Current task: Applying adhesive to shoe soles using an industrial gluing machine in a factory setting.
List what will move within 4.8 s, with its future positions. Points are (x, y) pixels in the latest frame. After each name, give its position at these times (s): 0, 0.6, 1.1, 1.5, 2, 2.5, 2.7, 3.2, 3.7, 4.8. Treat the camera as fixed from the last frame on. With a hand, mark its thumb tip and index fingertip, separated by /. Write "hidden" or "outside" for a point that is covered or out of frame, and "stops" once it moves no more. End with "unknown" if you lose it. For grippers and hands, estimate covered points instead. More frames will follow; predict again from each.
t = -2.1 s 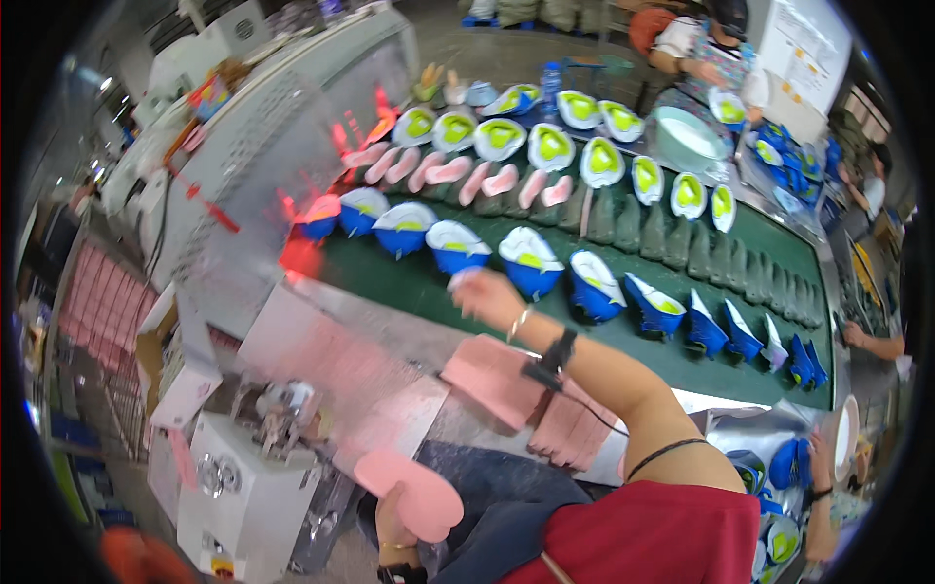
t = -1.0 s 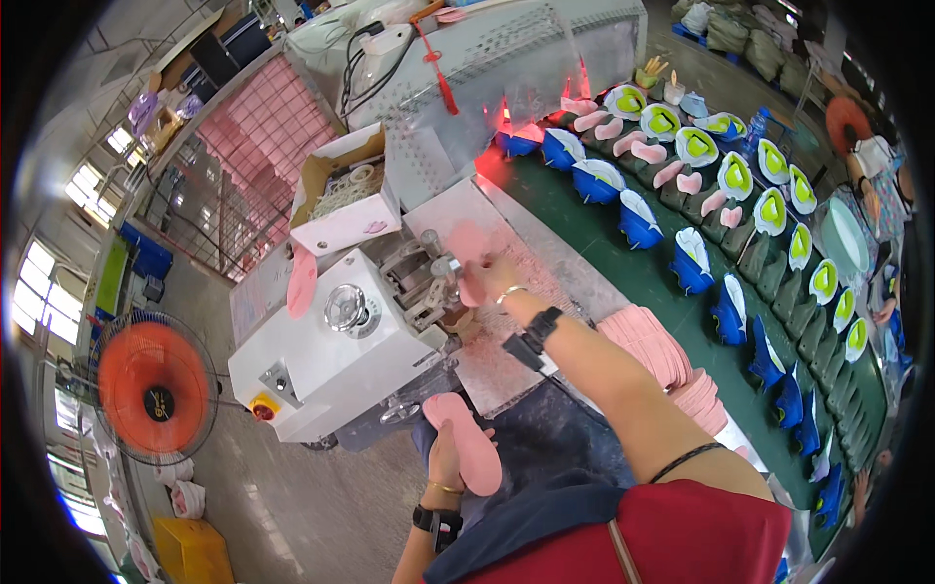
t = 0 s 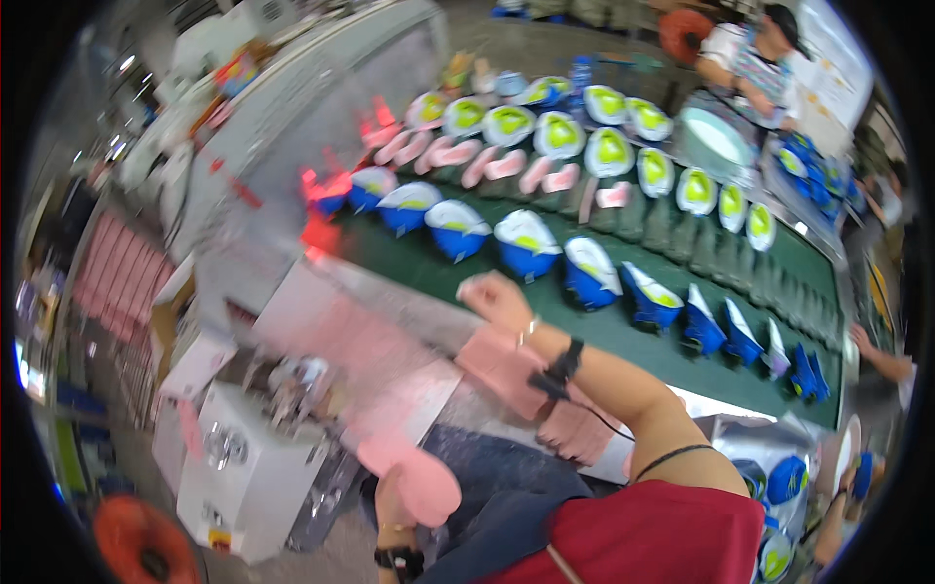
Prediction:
pink shoe sole: hidden (332, 394) (316, 362) (429, 251) (638, 212) stops
pink shoe sole: hidden hidden hidden hidden hidden hidden (401, 421) (346, 343) (365, 295) (654, 218)
pink shoe sole: (411, 476) (400, 501) (398, 506) (403, 502) (417, 483) (408, 480) (408, 506) (410, 510) (416, 517) (414, 500)
left hand: (401, 470)/(409, 460) (367, 487)/(396, 472) (372, 495)/(395, 480) (382, 488)/(403, 475) (398, 470)/(418, 461) (393, 467)/(398, 453) (381, 493)/(407, 485) (390, 490)/(404, 497) (395, 509)/(413, 500) (401, 485)/(414, 468)
right hand: (466, 295)/(472, 294) (335, 371)/(342, 350) (331, 360)/(342, 351) (417, 270)/(418, 274) (636, 238)/(638, 230) (420, 464)/(427, 457) (398, 409)/(400, 401) (357, 351)/(355, 330) (358, 313)/(365, 313) (424, 478)/(429, 475)

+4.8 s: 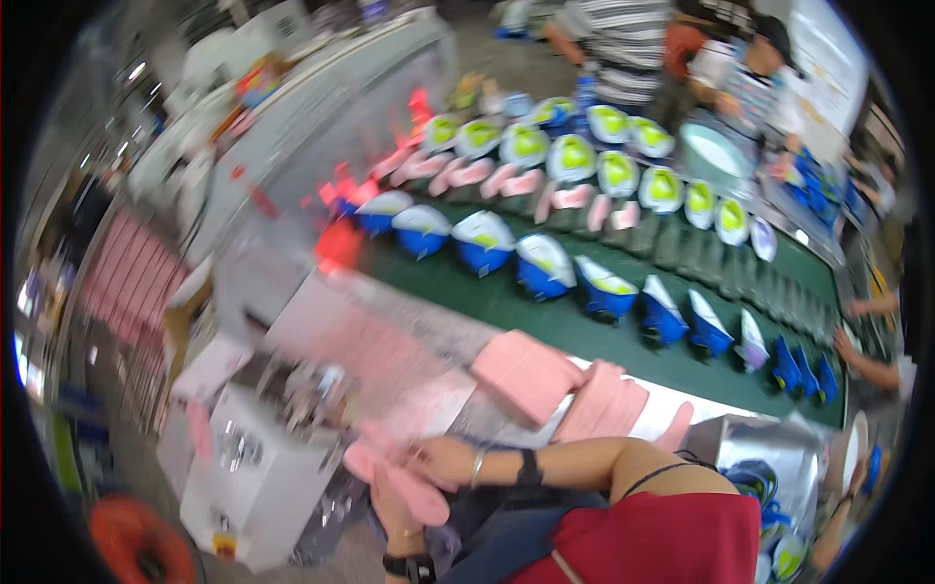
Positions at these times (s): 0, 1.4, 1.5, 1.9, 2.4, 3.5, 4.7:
pink shoe sole: (389, 444) (536, 245) (619, 230) (646, 233) stops
pink shoe sole: hidden hidden hidden hidden (415, 437) (431, 274) (665, 242)
pink shoe sole: (397, 483) (420, 501) (421, 498) (438, 494) (422, 505) (437, 512) (443, 515)
left hand: (384, 467)/(398, 453) (415, 490)/(427, 479) (410, 489)/(417, 477) (449, 493)/(449, 484) (397, 488)/(419, 481) (418, 506)/(437, 502) (414, 504)/(443, 486)
right hand: (406, 461)/(413, 462) (540, 255)/(540, 256) (609, 254)/(614, 249) (615, 246)/(622, 232) (416, 424)/(421, 422) (432, 296)/(435, 297) (436, 433)/(426, 412)

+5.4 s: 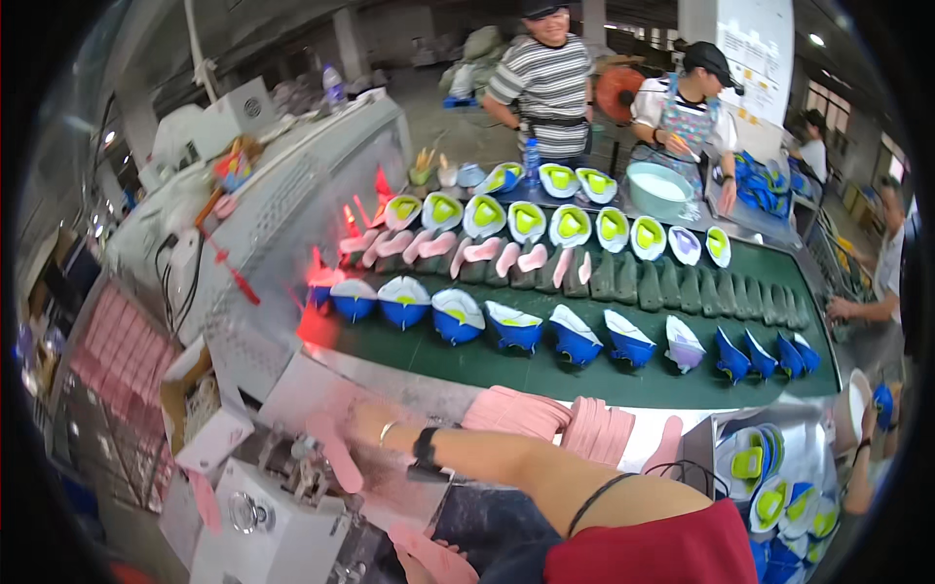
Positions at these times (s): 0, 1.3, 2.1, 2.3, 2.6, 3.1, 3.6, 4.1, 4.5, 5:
pink shoe sole: (336, 453) (604, 275) stops
pink shoe sole: (434, 556) (450, 533) (346, 416) (345, 433) (377, 363) (643, 283) (619, 278) stops
stack of pink soles: (611, 435) (611, 435) (611, 435) (611, 435) (611, 435) (611, 435) (611, 435) (611, 435) (638, 459) (640, 460)
left hand: (403, 545)/(432, 536) (425, 523)/(432, 511) (454, 558)/(440, 546) (458, 561)/(443, 547) (461, 555)/(441, 544) (488, 526)/(476, 519) (571, 480)/(571, 476) (614, 472)/(620, 448) stops
right hand: (343, 428)/(348, 423) (472, 466)/(467, 464) (375, 419)/(377, 405) (356, 435)/(360, 432) (378, 382)/(381, 381) (635, 297)/(636, 294) (630, 428)/(616, 415) (648, 467)/(628, 451) (654, 458)/(632, 451) (656, 460)/(634, 445)

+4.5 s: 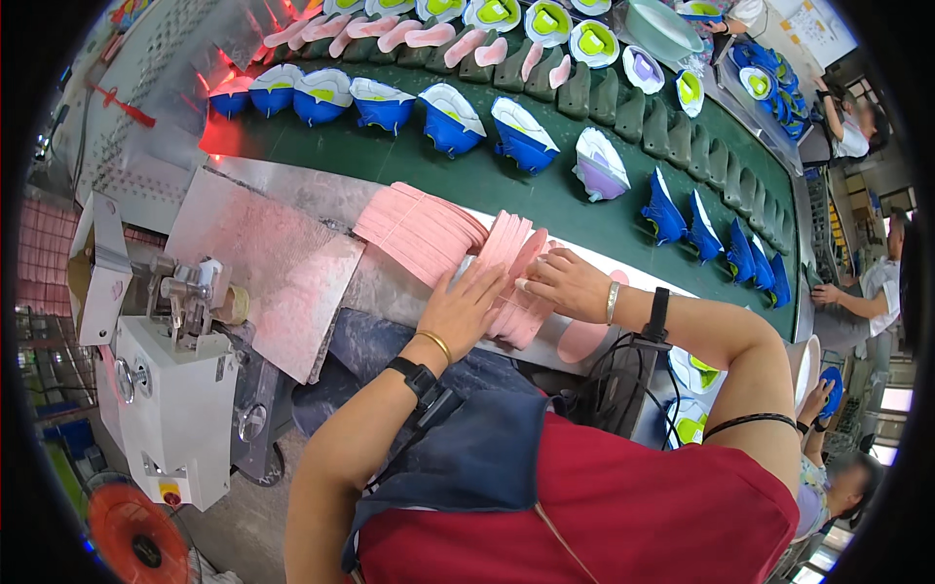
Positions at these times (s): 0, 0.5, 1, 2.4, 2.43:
stack of pink soles: (526, 299) (529, 301) (571, 272) (302, 397) (303, 397)
left hand: (494, 310)/(506, 277) (498, 313)/(513, 282) (498, 317)/(509, 287) (293, 382)/(304, 368) (295, 382)/(308, 371)
right hand: (557, 302)/(526, 285) (561, 305)/(531, 277) (597, 289)/(579, 248) (303, 407)/(291, 355) (304, 408)/(291, 357)

